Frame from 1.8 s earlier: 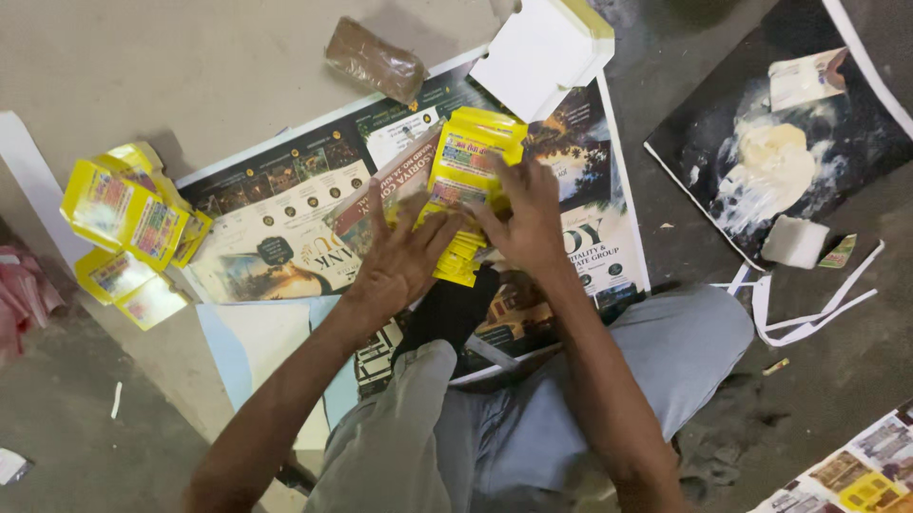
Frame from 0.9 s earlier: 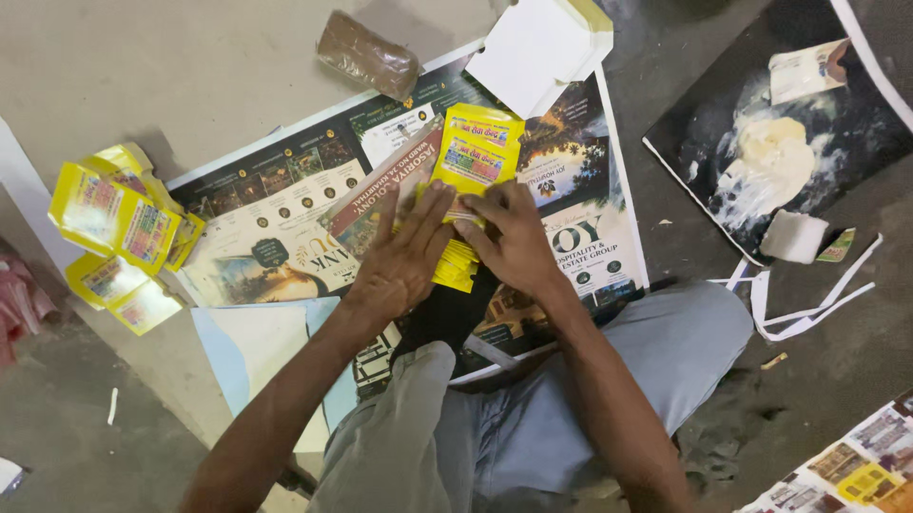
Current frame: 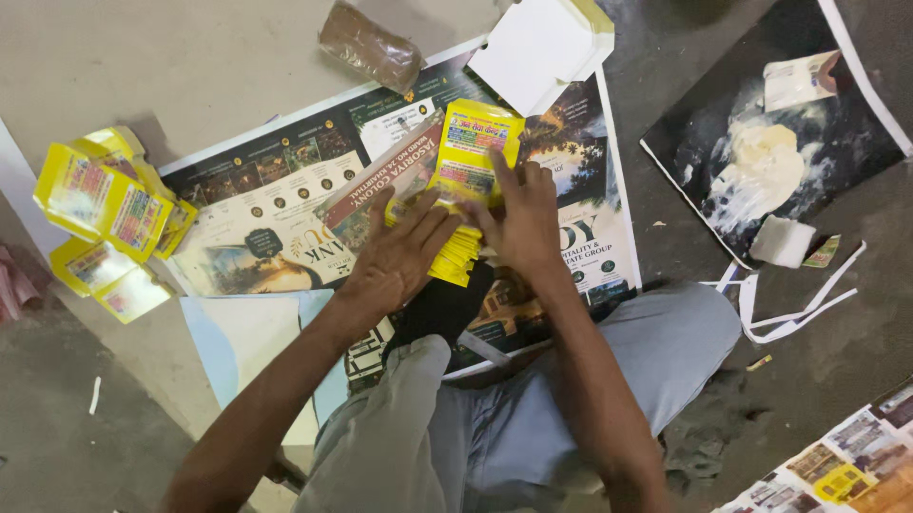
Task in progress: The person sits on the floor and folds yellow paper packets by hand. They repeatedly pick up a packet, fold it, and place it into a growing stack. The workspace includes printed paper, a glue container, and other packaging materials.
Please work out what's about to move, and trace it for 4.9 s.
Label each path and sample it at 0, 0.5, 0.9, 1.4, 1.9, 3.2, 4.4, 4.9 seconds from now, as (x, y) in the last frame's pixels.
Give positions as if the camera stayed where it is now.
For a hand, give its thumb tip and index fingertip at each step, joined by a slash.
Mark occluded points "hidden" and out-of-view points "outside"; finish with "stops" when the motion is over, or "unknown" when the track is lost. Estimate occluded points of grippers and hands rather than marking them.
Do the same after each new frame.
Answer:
left hand: (431, 252)/(453, 214) (426, 266)/(448, 224) (430, 254)/(443, 224) (428, 253)/(440, 223) (423, 263)/(440, 227) (430, 269)/(445, 231) (439, 261)/(453, 213) (437, 259)/(456, 219)
right hand: (471, 205)/(495, 157) (492, 178)/(486, 164) (467, 204)/(472, 172) (473, 199)/(476, 181) (477, 222)/(469, 212) (460, 215)/(467, 179) (469, 208)/(470, 184) (476, 209)/(487, 155)

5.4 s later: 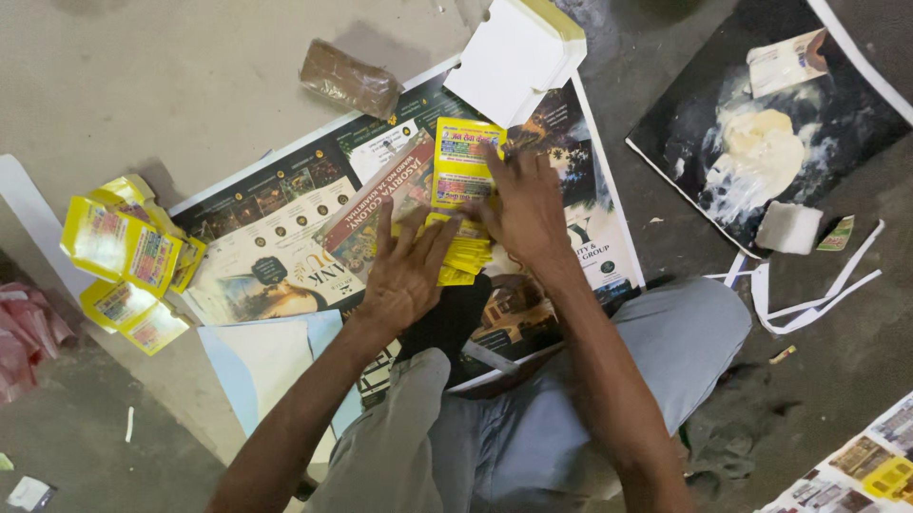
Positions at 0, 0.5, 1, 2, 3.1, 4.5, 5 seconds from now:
stack of folded yellow packets: (459, 254) (458, 256) (458, 252) (324, 234) (437, 215) (446, 244) (452, 228)
maroon printed brochure: (368, 217) (368, 217) (368, 217) (405, 227) (270, 336) stops
left hand: (436, 270)/(451, 226) (436, 270)/(449, 228) (436, 262)/(446, 239) (314, 232)/(314, 210) (405, 196)/(407, 151) (427, 257)/(430, 231) (436, 235)/(429, 179)
right hand: (471, 209)/(487, 159) (468, 221)/(467, 198) (475, 217)/(477, 195) (443, 233)/(444, 206) (452, 214)/(490, 156) (461, 263)/(466, 239) (462, 251)/(512, 184)

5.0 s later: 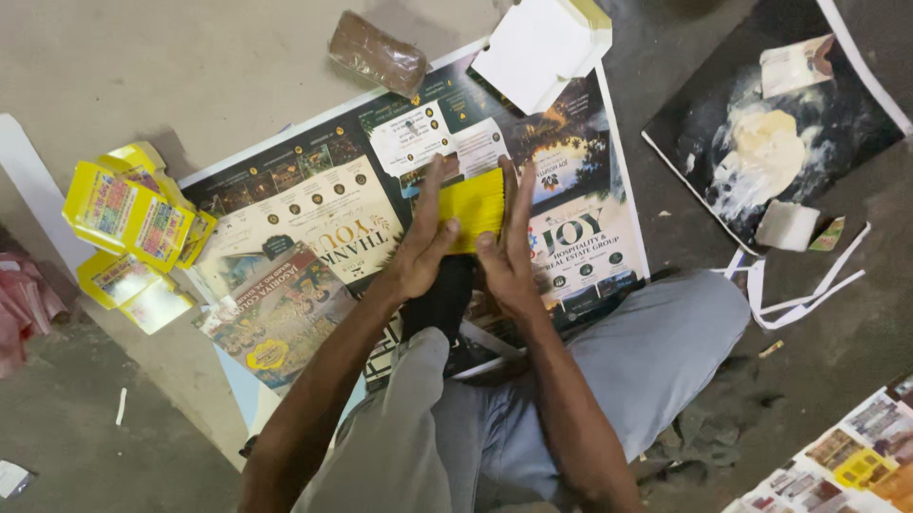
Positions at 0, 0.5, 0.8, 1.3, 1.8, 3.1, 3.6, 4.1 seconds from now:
left hand: (455, 217)/(449, 161) (442, 182)/(456, 163) (444, 179)/(458, 163) (441, 197)/(453, 182) (442, 189)/(452, 179) (438, 222)/(420, 163) unknown
right hand: (482, 233)/(531, 170) (463, 220)/(502, 169) (430, 272)/(463, 201) (485, 267)/(506, 199) (429, 282)/(492, 231) (345, 186)/(357, 162) unknown

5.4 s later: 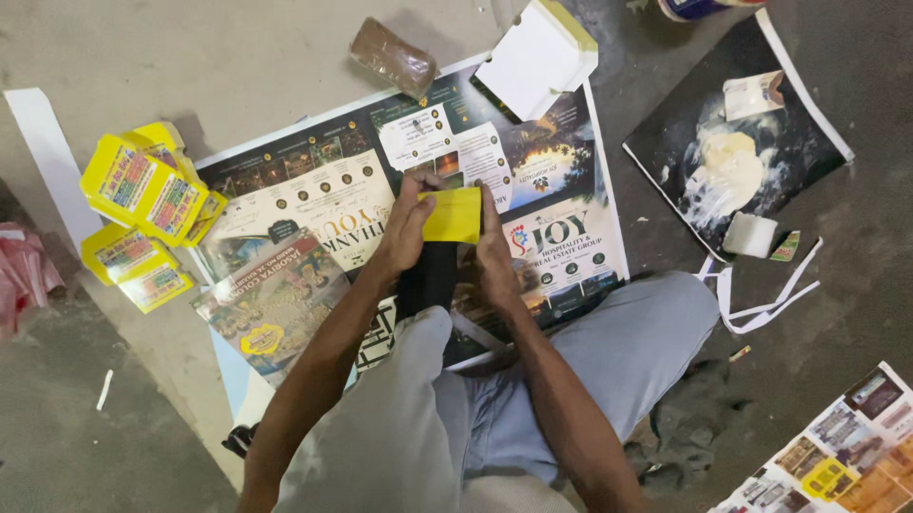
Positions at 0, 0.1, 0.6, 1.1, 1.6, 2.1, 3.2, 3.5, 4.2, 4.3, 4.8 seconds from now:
stack of folded yellow packets: (452, 215) (460, 215) (450, 214) (449, 225) (452, 222) (463, 218) (480, 210) (460, 189) (429, 187) (433, 185) (437, 187)
left hand: (439, 191)/(446, 171) (441, 184)/(451, 173) (445, 185)/(441, 172) (443, 233)/(447, 197) (440, 238)/(439, 192) (463, 223)/(463, 184) (483, 229)/(461, 203) (477, 213)/(452, 174) (450, 209)/(432, 152) (449, 210)/(430, 148) (432, 198)/(421, 168)
right hand: (474, 227)/(483, 169) (473, 229)/(490, 173) (437, 243)/(458, 181) (443, 236)/(451, 194) (467, 242)/(473, 197) (445, 214)/(502, 129) (527, 152)/(511, 145) (461, 165)/(481, 135) (416, 130)/(438, 107) (414, 142)/(435, 118) (468, 83)/(503, 46)

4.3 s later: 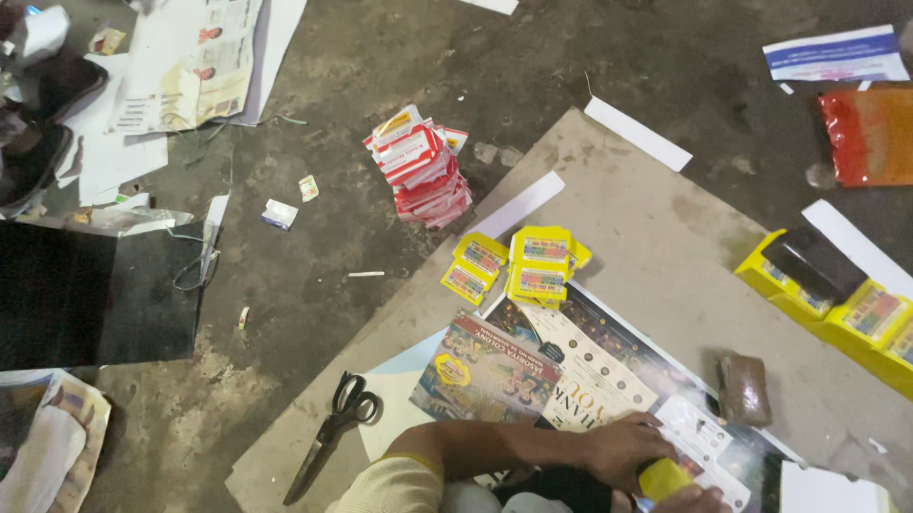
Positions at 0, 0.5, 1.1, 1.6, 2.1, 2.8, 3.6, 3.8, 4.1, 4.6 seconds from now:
stack of folded yellow packets: (663, 479) (667, 486) (655, 483) (683, 387) (728, 258) (737, 254) (718, 259) stops
stack of flat yellow packet blanks with white backs: (832, 492) (832, 492) (832, 492) (832, 492) (832, 492) (832, 492) (832, 492) outside outside (670, 510)
black rectangular weight block: (815, 264) (815, 264) (815, 264) (815, 264) (815, 264) (798, 247) (804, 271) (804, 271) (804, 271) hidden
left hand: (657, 509)/(700, 467) (650, 482)/(669, 459) (648, 470)/(664, 473) (663, 384)/(663, 363) (713, 256)/(709, 248) (727, 269)/(720, 231) (736, 487)/(738, 478) outside (783, 458)/outside (683, 503)/(698, 467)
right hand: (683, 442)/(705, 446) (776, 478)/(824, 494) (653, 511)/(653, 490) (682, 407)/(695, 396) (756, 337)/(795, 326) (774, 286)/(812, 245) outside outside outside outside

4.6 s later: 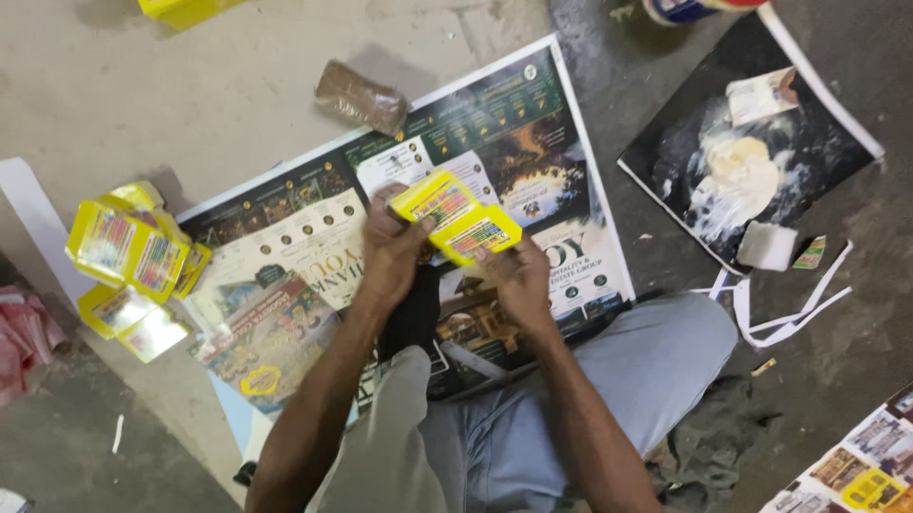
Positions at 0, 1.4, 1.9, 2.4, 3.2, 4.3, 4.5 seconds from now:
stack of flat yellow packet blanks with white backs: (455, 218) (447, 251) (461, 259) (455, 248) (449, 244) (456, 234) (458, 234)
left hand: (432, 222)/(410, 183) (404, 253)/(384, 236) (467, 268)/(445, 226) (469, 279)/(441, 209) (476, 269)/(475, 218) (459, 253)/(437, 233) (462, 253)/(442, 233)
right hand: (476, 250)/(485, 226) (466, 260)/(502, 203) (479, 276)/(482, 244) (536, 304)/(556, 253) (538, 283)/(544, 254) (479, 260)/(484, 247) (477, 260)/(480, 251)

